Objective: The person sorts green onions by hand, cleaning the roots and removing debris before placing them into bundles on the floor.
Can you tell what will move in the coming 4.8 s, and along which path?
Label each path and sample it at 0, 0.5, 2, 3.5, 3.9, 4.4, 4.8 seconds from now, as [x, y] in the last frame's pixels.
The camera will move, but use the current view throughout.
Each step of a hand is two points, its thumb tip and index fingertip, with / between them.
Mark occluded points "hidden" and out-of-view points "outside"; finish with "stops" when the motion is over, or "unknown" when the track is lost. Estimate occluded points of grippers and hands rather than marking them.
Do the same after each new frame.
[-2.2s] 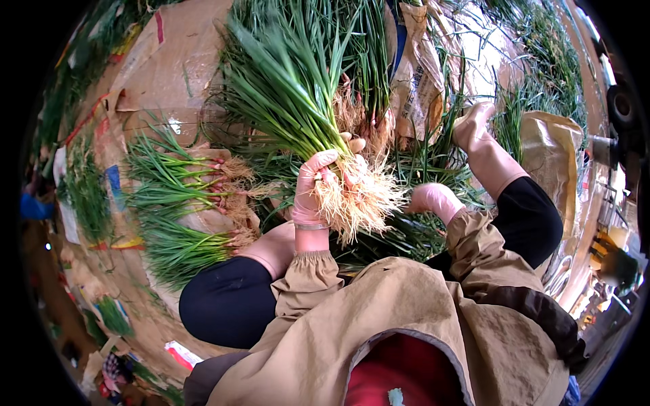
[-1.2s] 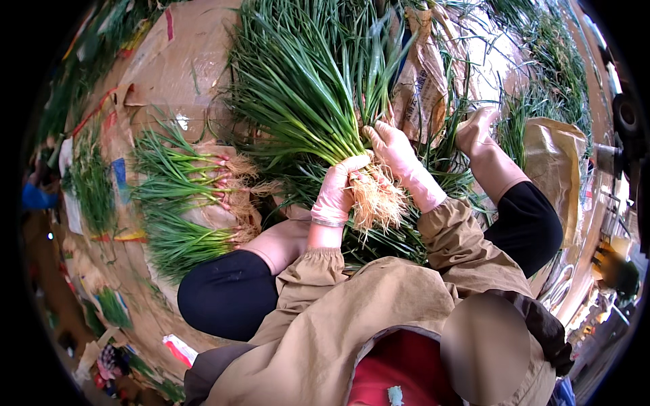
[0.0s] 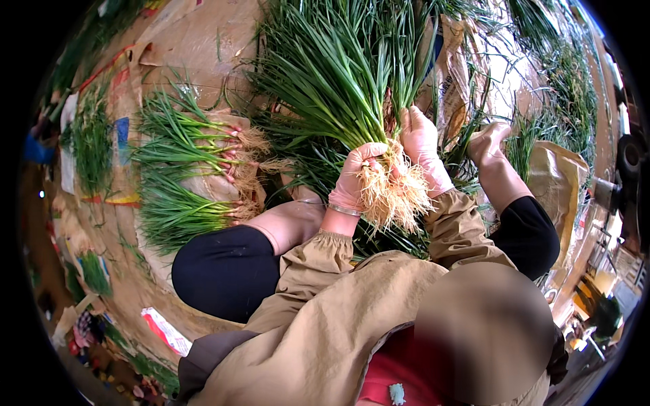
large bunch of green onions: [357, 122] [358, 115] [343, 110] [354, 115] [361, 112] [358, 113] [356, 109]
left hand: [383, 147]/[392, 147] [367, 155]/[389, 150] [366, 138]/[382, 130] [379, 147]/[397, 147] [372, 144]/[392, 138] [377, 150]/[383, 155] [371, 146]/[389, 147]
right hand: [405, 110]/[408, 111] [402, 135]/[395, 143] [396, 101]/[409, 107] [414, 121]/[418, 124] [392, 103]/[398, 111] [380, 134]/[383, 133] [401, 116]/[392, 123]

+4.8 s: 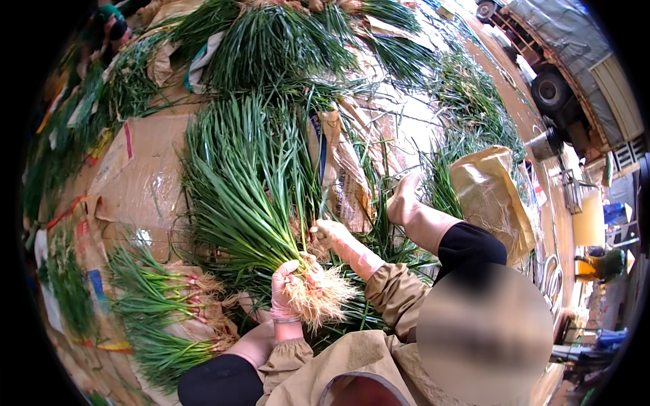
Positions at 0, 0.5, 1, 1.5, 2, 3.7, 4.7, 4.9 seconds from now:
left hand: [293, 263]/[308, 257] [292, 265]/[307, 260] [277, 269]/[291, 248] [300, 261]/[305, 258] [300, 263]/[311, 258] [302, 262]/[306, 260] [278, 274]/[294, 253] [270, 268]/[287, 245]
right hand: [312, 223]/[309, 232] [298, 225]/[298, 230] [310, 218]/[321, 217] [303, 240]/[309, 237] [348, 263]/[351, 263] [308, 226]/[304, 231] [319, 234]/[323, 236] [316, 225]/[320, 220]

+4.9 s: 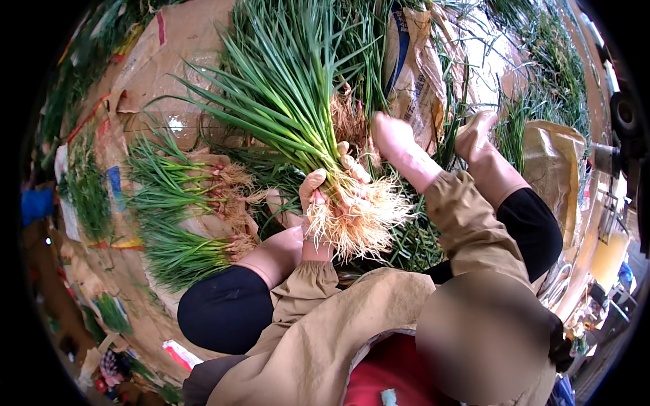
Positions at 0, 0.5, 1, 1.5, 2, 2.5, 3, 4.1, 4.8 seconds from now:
large bunch of green onions: [313, 142] [319, 137] [330, 141] [327, 143] [339, 108] [146, 369] [208, 278] [189, 264] [189, 264]
heap of loose green leaves: [401, 239] [401, 239] [401, 239] [401, 239] [401, 239] [401, 239] [401, 239] [369, 223] [365, 209]
left hand: [320, 171]/[346, 146] [345, 165]/[359, 166] [350, 167]/[371, 163] [342, 168]/[366, 158] [395, 126]/[417, 113] outside/[161, 403] [236, 278]/[242, 268] [339, 236]/[347, 239] [337, 197]/[339, 199]
right hand: [377, 129]/[381, 125] [370, 136]/[371, 134] [375, 121]/[363, 135] [395, 170]/[384, 174] [419, 138]/[413, 99] [392, 183]/[389, 180] [404, 205]/[416, 190] [427, 165]/[441, 163] [393, 188]/[408, 158]

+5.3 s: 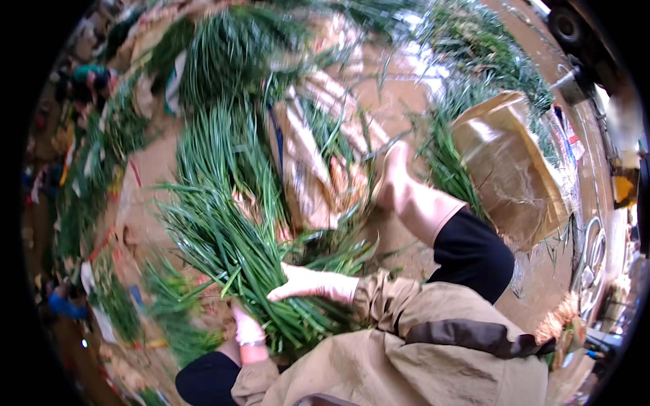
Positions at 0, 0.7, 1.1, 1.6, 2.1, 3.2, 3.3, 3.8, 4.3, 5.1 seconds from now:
heap of loose green leaves: [254, 269] [532, 24] hidden hidden hidden hidden hidden hidden hidden hidden
woven sack with blue stripe: [303, 167] [303, 167] [303, 167] [273, 148] [252, 180] [297, 151] [296, 149] [277, 156] stops
pile of unsorted green onions: [229, 167] [229, 167] [229, 167] [229, 167] [229, 167] [229, 167] [229, 167] [229, 167] [230, 181] [217, 194]
right hand: [270, 299]/[259, 269] [540, 23]/[541, 28] [393, 138]/[393, 142] [278, 186]/[278, 174] [328, 164]/[326, 159] [314, 165]/[336, 131] [322, 160]/[344, 127] [294, 174]/[306, 152] [273, 171]/[276, 174] [330, 149]/[337, 130]

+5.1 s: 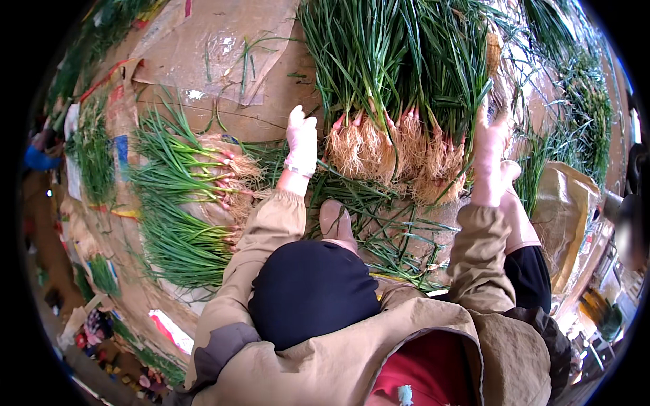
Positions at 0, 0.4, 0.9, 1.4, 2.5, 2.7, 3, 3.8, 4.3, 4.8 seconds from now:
small bunch of green onions: hidden [389, 69] [362, 127] [361, 124] [325, 118] [333, 114] [337, 121] [314, 128] [341, 126] [327, 128]
left hand: [315, 118]/[301, 104] [348, 131]/[354, 121] [365, 157]/[373, 160] [353, 149]/[349, 170] [342, 134]/[349, 127] [343, 139]/[355, 129] [344, 149]/[360, 150] [339, 138]/[351, 133] [353, 146]/[366, 152] [337, 141]/[350, 154]
right hand: [478, 110]/[495, 100] [398, 88]/[394, 90] [364, 137]/[359, 142] [365, 116]/[350, 121] [371, 97]/[380, 93] [353, 147]/[354, 137] [382, 114]/[371, 123] [361, 130]/[380, 126] [367, 110]/[359, 118] [370, 134]/[366, 141]

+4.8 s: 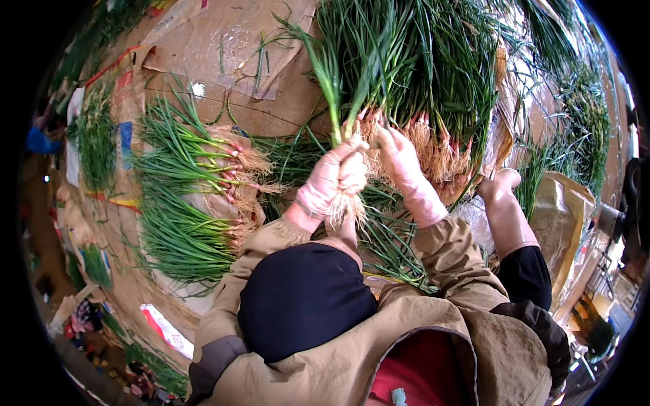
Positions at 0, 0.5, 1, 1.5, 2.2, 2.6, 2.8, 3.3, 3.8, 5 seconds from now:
small bunch of green onions: [343, 124] [322, 119] [358, 127] [326, 119] [337, 122] [356, 130] [324, 121] [337, 124] [351, 127] [196, 165]
left hand: [352, 137]/[363, 150] [349, 131]/[354, 127] [367, 145]/[374, 153] [350, 133]/[353, 130] [365, 152]/[364, 152] [364, 150]/[372, 159] [330, 132]/[343, 135] [364, 133]/[367, 136] [361, 145]/[374, 150] [215, 161]/[226, 167]
right hand: [380, 134]/[375, 142] [372, 90]/[383, 104] [382, 114]/[371, 122] [386, 162]/[386, 171] [368, 110]/[357, 114] [384, 109]/[375, 120] [377, 204]/[391, 201] [378, 112]/[384, 114] [375, 108]/[362, 118] [372, 196]/[373, 196]

